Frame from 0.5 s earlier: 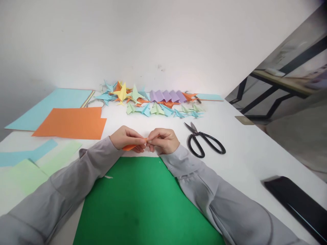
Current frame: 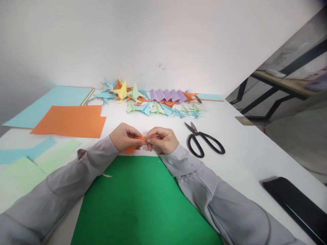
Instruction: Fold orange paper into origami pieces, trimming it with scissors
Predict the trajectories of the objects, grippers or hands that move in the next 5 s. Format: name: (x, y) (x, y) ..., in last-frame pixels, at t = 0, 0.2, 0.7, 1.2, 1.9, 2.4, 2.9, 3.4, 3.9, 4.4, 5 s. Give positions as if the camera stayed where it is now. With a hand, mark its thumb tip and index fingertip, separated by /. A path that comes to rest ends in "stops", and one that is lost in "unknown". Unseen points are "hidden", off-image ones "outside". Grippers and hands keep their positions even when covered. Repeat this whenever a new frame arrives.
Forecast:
left hand: (147, 145)/(145, 143) (147, 145)/(144, 143) (149, 144)/(145, 144) (150, 145)/(147, 146) (153, 138)/(148, 138) (156, 138)/(149, 137) (154, 137)/(148, 138) (154, 137)/(149, 138) (155, 134)/(150, 128) (155, 134)/(153, 127) (155, 135)/(153, 130)
right hand: (146, 141)/(147, 137) (146, 141)/(148, 136) (145, 143)/(148, 139) (146, 142)/(148, 138) (150, 134)/(148, 134) (150, 131)/(149, 133) (151, 131)/(149, 132) (152, 130)/(151, 133) (152, 128)/(151, 132) (153, 127)/(153, 131) (153, 124)/(153, 133)

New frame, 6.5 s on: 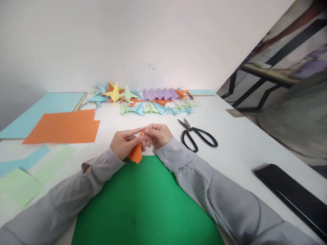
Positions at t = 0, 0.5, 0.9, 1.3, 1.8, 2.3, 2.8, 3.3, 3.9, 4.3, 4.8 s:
left hand: (147, 137)/(146, 128) (148, 139)/(148, 130) (149, 136)/(142, 137) (150, 139)/(142, 139) (150, 137)/(143, 139) (147, 138)/(140, 142) (148, 135)/(145, 142) (149, 138)/(146, 143) (149, 137)/(146, 141) (149, 135)/(145, 139) (148, 138)/(143, 140)

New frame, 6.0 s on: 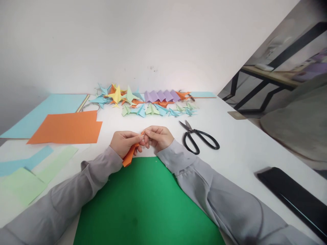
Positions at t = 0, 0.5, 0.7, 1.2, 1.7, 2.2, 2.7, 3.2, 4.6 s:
folded orange origami paper: (133, 148) (133, 150) (132, 144) (137, 138) stops
left hand: (145, 137)/(144, 142) (149, 141)/(144, 145) (140, 140)/(139, 145) (136, 138)/(132, 145) (135, 141)/(131, 148) (138, 142)/(133, 146) (136, 141)/(132, 146) (136, 143)/(132, 147) (135, 140)/(135, 145)
right hand: (145, 131)/(143, 135) (142, 135)/(143, 137) (139, 138)/(140, 137) (141, 138)/(138, 139) (142, 138)/(138, 140) (142, 139)/(138, 142) (139, 140)/(138, 139) (141, 141)/(138, 144) (141, 140)/(140, 141)

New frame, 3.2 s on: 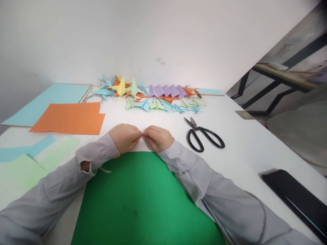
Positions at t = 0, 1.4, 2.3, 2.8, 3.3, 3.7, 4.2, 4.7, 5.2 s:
folded orange origami paper: (141, 135) (140, 133) (136, 132) (139, 134) (134, 133) (131, 139) (140, 138) (139, 134) (139, 138)
left hand: (139, 137)/(135, 141) (139, 134)/(138, 139) (143, 134)/(139, 134) (140, 135)/(137, 138) (141, 137)/(138, 138) (141, 139)/(139, 142) (143, 139)/(141, 143) (138, 137)/(137, 139) (138, 138)/(137, 141)
right hand: (144, 134)/(141, 138) (145, 133)/(144, 135) (146, 130)/(146, 133) (143, 135)/(141, 137) (145, 134)/(145, 137) (144, 136)/(146, 138) (142, 137)/(144, 143) (141, 138)/(139, 138) (140, 139)/(139, 143)

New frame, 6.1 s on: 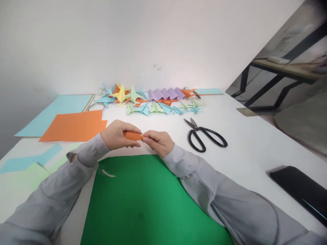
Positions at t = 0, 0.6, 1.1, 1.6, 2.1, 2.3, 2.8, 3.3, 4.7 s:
left hand: (141, 145)/(142, 138) (143, 142)/(140, 139) (145, 140)/(141, 139) (145, 137)/(140, 138) (144, 131)/(142, 140) (144, 131)/(142, 141) (142, 143)/(144, 137) (144, 139)/(142, 137) (146, 136)/(141, 141)

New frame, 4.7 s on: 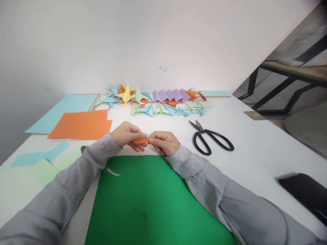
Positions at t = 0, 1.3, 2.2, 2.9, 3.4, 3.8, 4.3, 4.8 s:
folded orange origami paper: (143, 141) (144, 134) (144, 133) (144, 136) (144, 134) (145, 136) stops
left hand: (151, 136)/(146, 141) (148, 138)/(147, 136) (149, 136)/(148, 134) (147, 130)/(147, 136) (149, 137)/(148, 133) (149, 139)/(147, 137) (146, 134)/(145, 134) (148, 138)/(147, 137)
right hand: (149, 139)/(149, 143) (150, 140)/(146, 143) (151, 138)/(146, 141) (150, 138)/(146, 142) (150, 138)/(146, 141) (147, 139)/(145, 141) (147, 137)/(148, 133) (148, 139)/(148, 144)

